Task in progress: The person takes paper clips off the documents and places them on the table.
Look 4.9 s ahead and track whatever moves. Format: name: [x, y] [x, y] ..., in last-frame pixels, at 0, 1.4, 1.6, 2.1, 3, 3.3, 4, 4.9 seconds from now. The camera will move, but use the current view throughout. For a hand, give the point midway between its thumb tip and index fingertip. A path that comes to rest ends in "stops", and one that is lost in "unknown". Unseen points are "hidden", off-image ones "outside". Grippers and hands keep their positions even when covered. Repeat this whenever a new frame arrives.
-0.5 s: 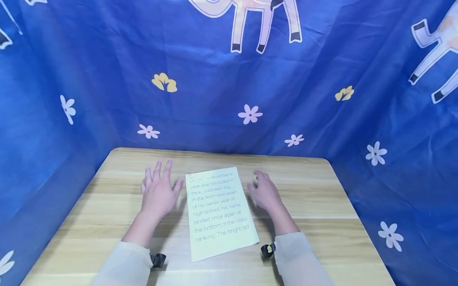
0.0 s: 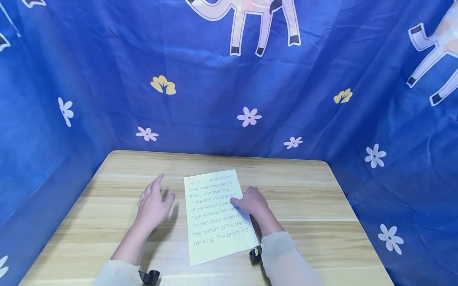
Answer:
left hand: [155, 183] [165, 172] [170, 169] [180, 169] [181, 177] [183, 179] [183, 179] [177, 177]

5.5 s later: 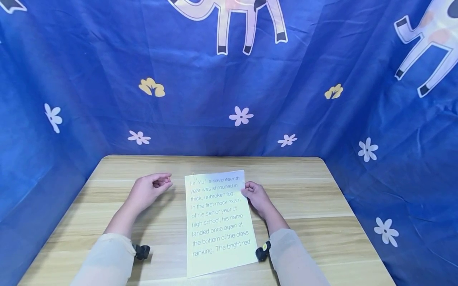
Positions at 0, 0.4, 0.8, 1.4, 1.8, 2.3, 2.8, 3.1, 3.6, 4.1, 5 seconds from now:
red paper clip: [170, 180] [169, 184] [171, 192] stops
left hand: [158, 180] [158, 186] [159, 193] [158, 194] [159, 194] [158, 193] [158, 192] [155, 188] [137, 170] [154, 168] [181, 177]

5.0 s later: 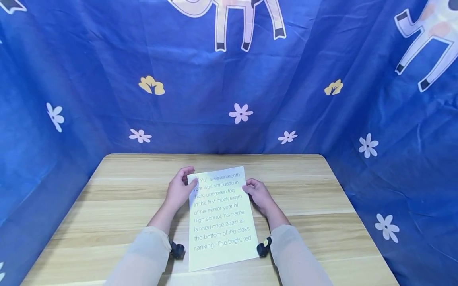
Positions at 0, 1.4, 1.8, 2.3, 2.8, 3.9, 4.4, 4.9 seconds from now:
yellow paper clip: hidden hidden hidden hidden [189, 170] [173, 178] [173, 187] [174, 189]
left hand: [182, 174] [184, 173] [184, 174] [183, 173] [177, 171] [160, 177] [162, 188] [162, 191]

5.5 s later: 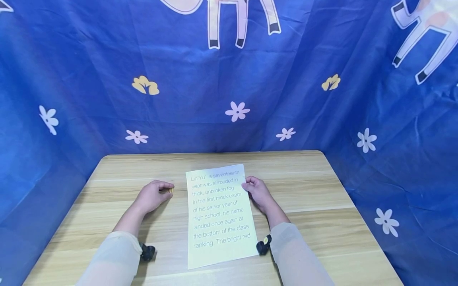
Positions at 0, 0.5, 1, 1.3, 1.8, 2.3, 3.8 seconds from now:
stack of printed paper sheets: [220, 214] [220, 214] [220, 213] [219, 213] [219, 213] [216, 215] [230, 209]
left hand: [160, 192] [161, 192] [160, 192] [160, 192] [151, 181] [147, 177] [159, 184]
right hand: [230, 185] [230, 185] [230, 185] [230, 185] [230, 185] [228, 187] [241, 184]

